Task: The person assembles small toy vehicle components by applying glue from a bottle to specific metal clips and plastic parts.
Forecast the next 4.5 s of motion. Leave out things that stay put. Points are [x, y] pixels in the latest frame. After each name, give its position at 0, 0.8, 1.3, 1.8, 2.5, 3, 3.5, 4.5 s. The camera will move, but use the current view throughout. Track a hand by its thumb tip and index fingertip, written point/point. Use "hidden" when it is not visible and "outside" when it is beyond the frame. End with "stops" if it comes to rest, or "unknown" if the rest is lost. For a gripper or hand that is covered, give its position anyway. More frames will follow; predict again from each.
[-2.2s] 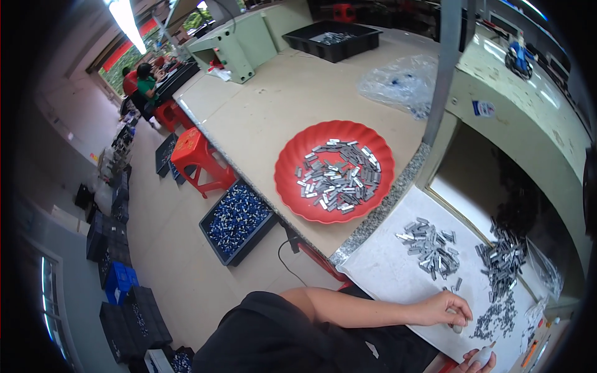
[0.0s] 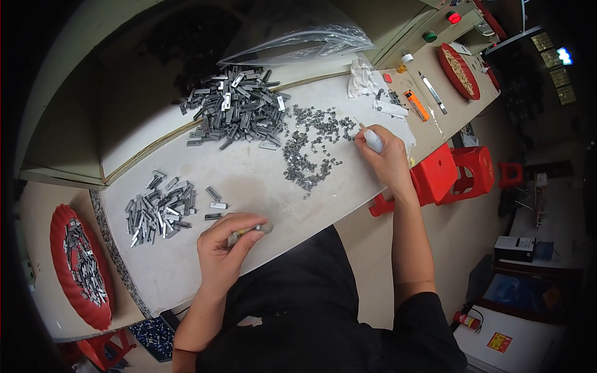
white plastic glue bottle: [372, 140] [365, 142] [362, 140] [362, 140] [306, 216] [303, 218] [295, 219] [296, 212]
right hand: [361, 140]/[364, 138] [356, 142]/[356, 135] [354, 143]/[356, 135] [351, 143]/[353, 135] [280, 223]/[278, 217] [282, 226]/[278, 215] [274, 224]/[272, 214] [266, 220]/[266, 217]

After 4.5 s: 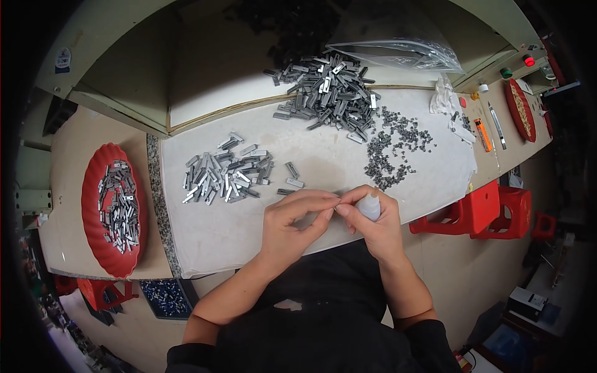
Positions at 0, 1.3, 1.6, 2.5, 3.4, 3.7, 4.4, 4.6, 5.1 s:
white plastic glue bottle: [369, 207] [415, 219] [414, 217] [395, 233] [439, 177] [447, 157] [434, 156] [440, 150] [427, 128]
gray rectangular clip: [332, 206] hidden hidden [282, 189] stops
gray rectangular clip: [355, 138] hidden [347, 173] [327, 209] [321, 210] [321, 210] [323, 210] hidden hidden
left hand: [326, 213]/[333, 201] [349, 139]/[347, 134] [339, 179]/[351, 160] [327, 218]/[331, 204] [322, 217]/[325, 205] unknown
right hand: [339, 207]/[339, 205] [392, 214]/[393, 202] [403, 223]/[412, 200] [376, 242]/[398, 223] [426, 177]/[437, 167] [435, 152]/[436, 151] [425, 154]/[426, 150] [430, 149]/[431, 146] [420, 131]/[422, 127]

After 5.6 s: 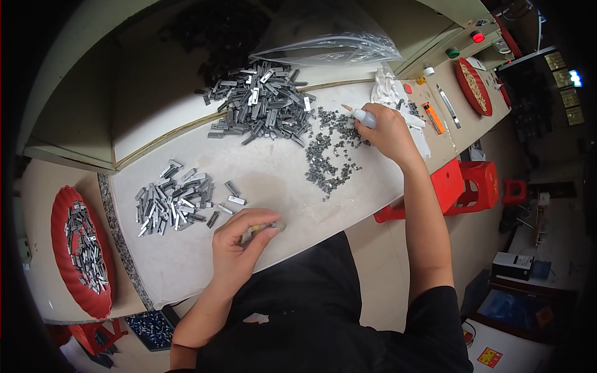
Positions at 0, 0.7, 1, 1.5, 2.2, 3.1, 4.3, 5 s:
white plastic glue bottle: [365, 117] [319, 215] [317, 216] [315, 219] [312, 217] [324, 214] [345, 219] [363, 223]
gray rectangular clip: hidden [278, 220] [279, 220] [281, 220] [274, 219] hidden hidden [231, 209]
right hand: [358, 124]/[363, 118] [296, 221]/[293, 217] [294, 220]/[293, 215] [299, 224]/[293, 216] [283, 221]/[283, 213] [294, 219]/[297, 213] [333, 226]/[341, 206] [355, 236]/[368, 207]

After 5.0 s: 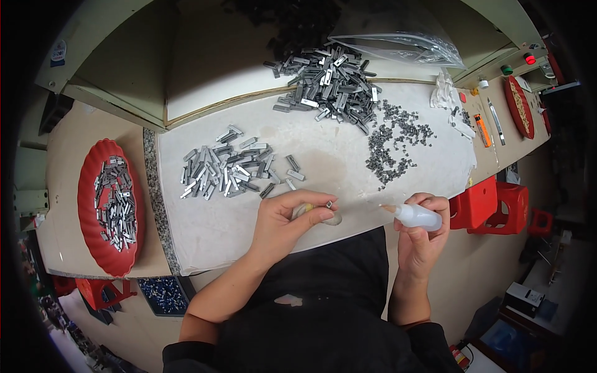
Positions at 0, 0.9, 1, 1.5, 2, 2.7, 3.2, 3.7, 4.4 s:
white plastic glue bottle: [416, 217] [405, 221] [411, 216] [444, 132] [418, 116] [423, 122] [369, 202] [367, 206] [357, 206]
right hand: [408, 227]/[421, 203] [388, 229]/[412, 210] [393, 225]/[417, 205] [427, 130]/[430, 128] [412, 121]/[413, 113] [408, 127]/[411, 119] [345, 207]/[345, 199] stops

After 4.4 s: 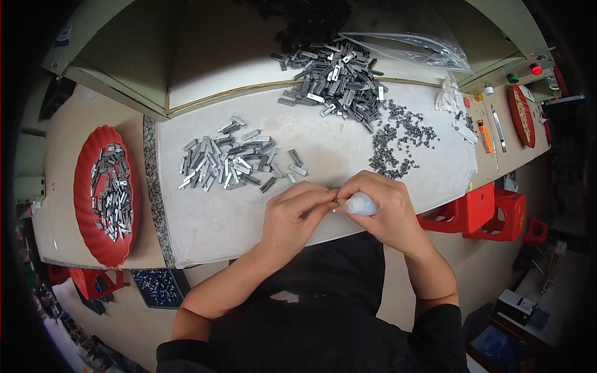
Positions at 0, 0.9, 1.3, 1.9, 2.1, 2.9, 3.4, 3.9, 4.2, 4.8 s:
white plastic glue bottle: [359, 204] [367, 200] [364, 196] [381, 204] [384, 207] [387, 209] [385, 208] [390, 210] [401, 218] [392, 218]
gray rectangular clip: hidden hidden hidden hidden hidden [313, 150] [343, 207] [325, 195] [327, 196] [330, 198]
left hand: [329, 206]/[333, 193] [325, 201]/[330, 192] [320, 205]/[327, 195] [322, 196]/[327, 186] [307, 168]/[313, 161] [298, 153]/[297, 145] [339, 216]/[343, 198] [326, 202]/[330, 191] unknown
right hand: [348, 206]/[347, 195] [338, 199]/[339, 196] [334, 199]/[335, 199] [353, 201]/[355, 198] [355, 204]/[358, 201] [358, 206]/[360, 198] [352, 211]/[355, 201] [382, 221]/[387, 197] [383, 228]/[407, 207] [375, 228]/[396, 208]

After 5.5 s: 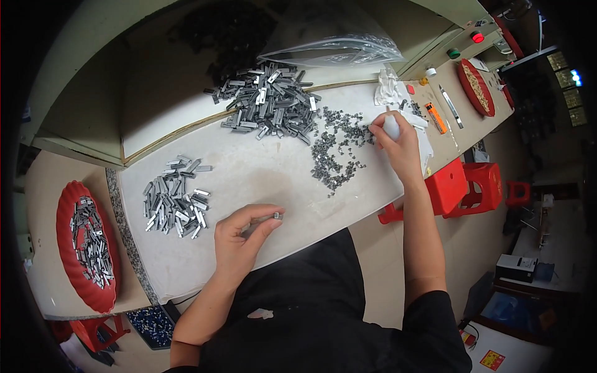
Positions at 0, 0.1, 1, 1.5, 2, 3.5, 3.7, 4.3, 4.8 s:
white plastic glue bottle: [391, 127] [377, 120] [367, 116] [368, 115] [364, 111] [307, 211] [304, 208] stops
right hand: [373, 129]/[376, 127] [369, 123]/[371, 119] [360, 120]/[366, 114] [360, 116]/[366, 112] [356, 115]/[362, 109] [296, 219]/[291, 207] [292, 220]/[287, 206] [282, 212]/[284, 209] [279, 212]/[282, 211]

